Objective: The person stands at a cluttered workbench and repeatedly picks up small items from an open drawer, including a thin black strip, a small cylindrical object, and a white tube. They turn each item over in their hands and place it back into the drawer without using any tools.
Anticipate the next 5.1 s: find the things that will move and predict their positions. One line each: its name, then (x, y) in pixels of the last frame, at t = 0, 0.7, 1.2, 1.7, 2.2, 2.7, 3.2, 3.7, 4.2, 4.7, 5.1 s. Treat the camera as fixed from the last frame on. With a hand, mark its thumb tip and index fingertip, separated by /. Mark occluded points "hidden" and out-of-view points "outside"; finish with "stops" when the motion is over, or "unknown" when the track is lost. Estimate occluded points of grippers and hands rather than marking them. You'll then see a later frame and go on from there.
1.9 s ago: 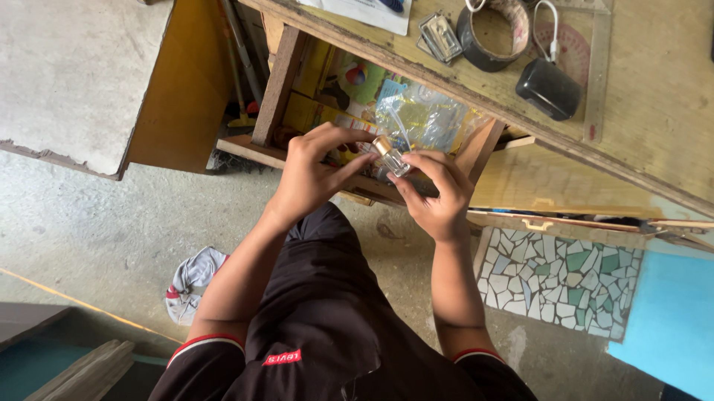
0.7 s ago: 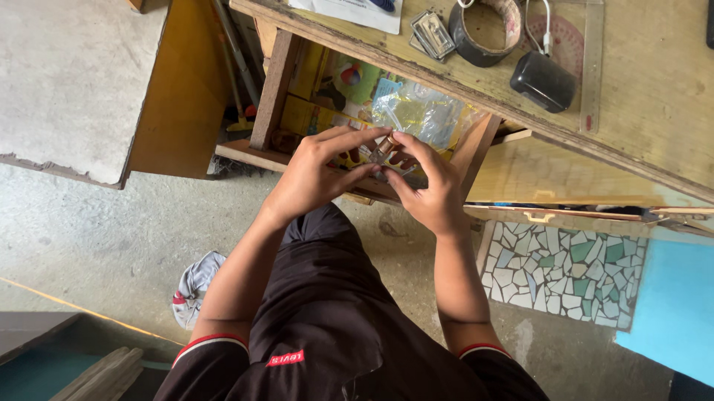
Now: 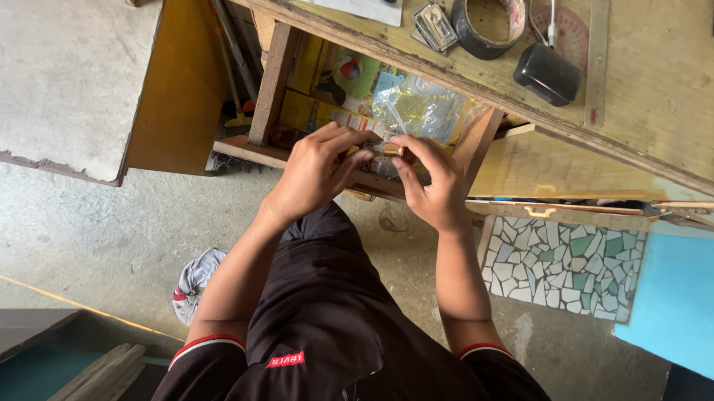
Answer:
left hand: (369, 157)/(371, 134) (371, 165)/(373, 141) (365, 164)/(373, 139) (365, 170)/(379, 141) (375, 167)/(377, 142) (371, 171)/(374, 143) (372, 165)/(366, 140) (369, 161)/(363, 136) (372, 168)/(385, 139) (375, 160)/(377, 136) (368, 158)/(358, 132)
right hand: (394, 158)/(398, 139) (394, 161)/(402, 145) (404, 147)/(404, 138) (393, 155)/(400, 155) (390, 158)/(397, 145) (393, 154)/(397, 152) (389, 158)/(395, 143) (389, 159)/(402, 139) (387, 155)/(397, 143) (389, 153)/(399, 132) (382, 162)/(389, 134)

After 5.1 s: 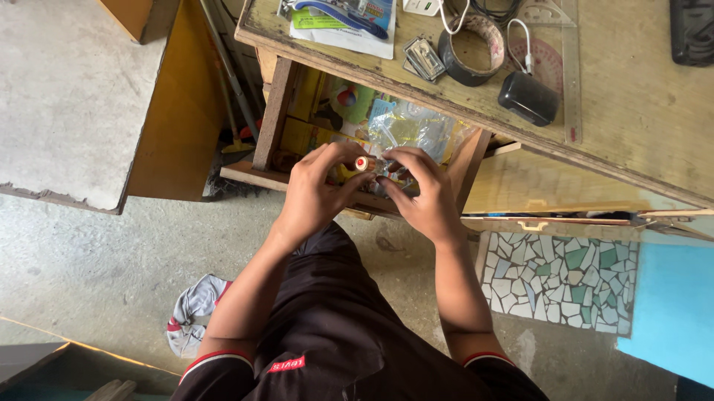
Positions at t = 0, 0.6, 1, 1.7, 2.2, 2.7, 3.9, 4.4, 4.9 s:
small glass bottle with gold cap: (370, 165) (378, 170) (378, 174) (378, 175) (382, 178) (381, 172) (376, 169) (370, 177) (373, 182)
left hand: (369, 177)/(359, 154) (373, 183)/(370, 161) (371, 187)/(371, 166) (369, 171)/(353, 176) (374, 190)/(372, 166) (374, 173)/(362, 165) (367, 184)/(370, 159) (365, 188)/(366, 166) (365, 194)/(364, 169)
right hand: (382, 181)/(388, 155) (390, 177)/(401, 157) (394, 175)/(397, 169) (387, 182)/(392, 165) (397, 176)/(399, 178) (391, 179)/(401, 164) (387, 178)/(396, 159) (386, 182)/(392, 171) (384, 185)/(388, 173)

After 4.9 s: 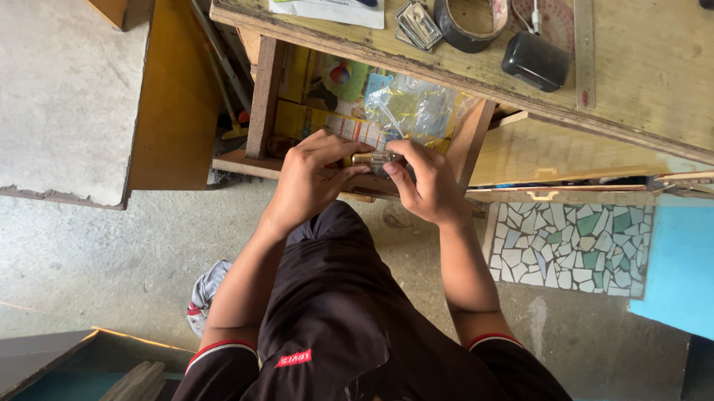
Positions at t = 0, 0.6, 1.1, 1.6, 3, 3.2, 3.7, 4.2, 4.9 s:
left hand: (365, 173)/(363, 146) (374, 171)/(360, 148) (376, 162)/(358, 150) (372, 158)/(352, 158) (366, 170)/(362, 146) (365, 171)/(363, 144) (368, 170)/(362, 144) (365, 162)/(352, 151) (363, 153)/(346, 128)
right hand: (385, 163)/(390, 149) (385, 161)/(395, 150) (383, 162)/(395, 145) (379, 167)/(387, 143) (389, 163)/(394, 163) (388, 164)/(393, 164) (389, 164)/(394, 154) (383, 169)/(391, 147) (385, 163)/(393, 141)

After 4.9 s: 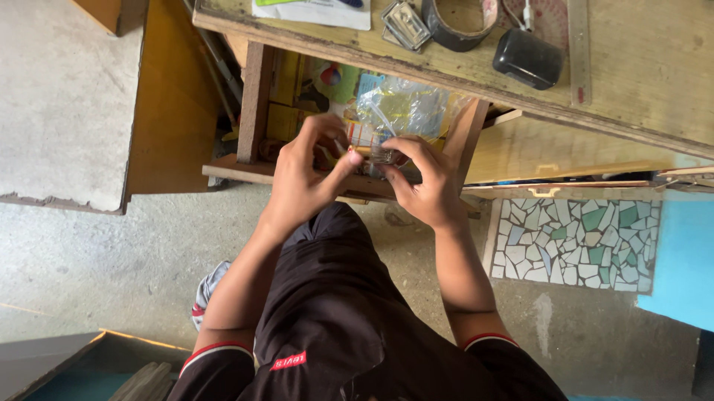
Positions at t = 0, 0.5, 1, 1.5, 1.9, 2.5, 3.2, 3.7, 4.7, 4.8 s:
small glass bottle with gold cap: (374, 154) (371, 158) (369, 161) (369, 159) (371, 166) (364, 160) (366, 167) (369, 166) (366, 159) (370, 164)
left hand: (358, 156)/(340, 131) (362, 166)/(338, 145) (345, 144)/(333, 167) (357, 170)/(355, 146) (358, 175)/(363, 150) (359, 171)/(357, 149) (360, 178)/(360, 153) (359, 174)/(360, 150) (361, 173)/(358, 146) (364, 177)/(363, 152)
right hand: (381, 165)/(388, 142) (378, 170)/(385, 147) (378, 169)/(386, 148) (378, 168)/(384, 147) (386, 161)/(392, 169) (381, 169)/(388, 148) (381, 165)/(389, 159) (382, 168)/(386, 159) (379, 165)/(384, 149) (382, 161)/(385, 149)

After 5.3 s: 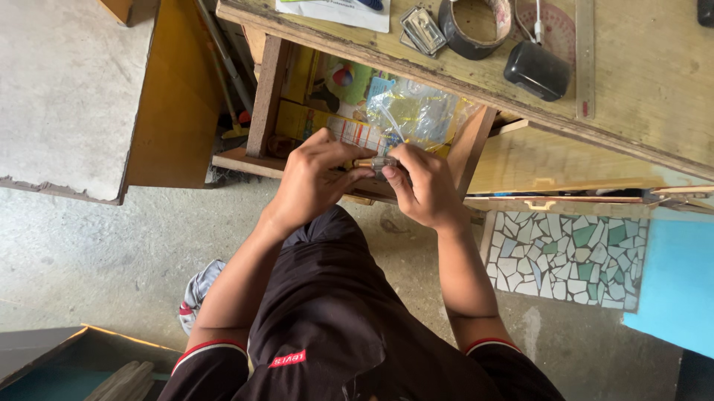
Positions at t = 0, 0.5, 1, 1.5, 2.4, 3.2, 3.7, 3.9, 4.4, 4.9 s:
small glass bottle with gold cap: (375, 164) (385, 156) (371, 159) (369, 157) (379, 151) (428, 125) (429, 7) outside outside outside
left hand: (371, 178)/(370, 152) (370, 177)/(368, 148) (368, 172)/(367, 142) (362, 159)/(362, 130) (377, 169)/(374, 132) (383, 144)/(380, 115) (388, 132)/(384, 92) (387, 108)/(384, 57) (341, 107)/(345, 79) (303, 146)/(319, 122)
right hand: (381, 166)/(391, 163) (410, 152)/(409, 169) (373, 178)/(380, 164) (375, 181)/(384, 161) (380, 169)/(390, 132) (407, 132)/(418, 111) (411, 24)/outside (399, 19)/outside (404, 21)/outside (339, 167)/(330, 160)

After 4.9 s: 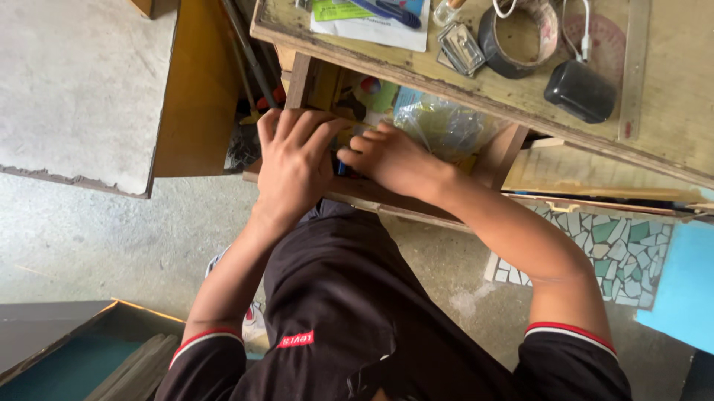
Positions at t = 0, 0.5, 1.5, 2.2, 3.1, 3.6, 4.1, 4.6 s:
white eraser: hidden hidden (398, 182) (393, 184) (393, 186) (394, 181) (391, 180) (386, 169)
left hand: (324, 144)/(342, 120) (310, 141)/(328, 116) (391, 199)/(393, 170) (384, 194)/(391, 170) (385, 194)/(390, 172) (383, 191)/(390, 169) (382, 189)/(386, 167) (379, 179)/(379, 156)
right hand: (358, 160)/(348, 153) (338, 167)/(324, 163) (403, 190)/(416, 169) (400, 191)/(414, 173) (404, 191)/(416, 175) (392, 189)/(405, 167) (394, 189)/(408, 172) (403, 189)/(417, 168)

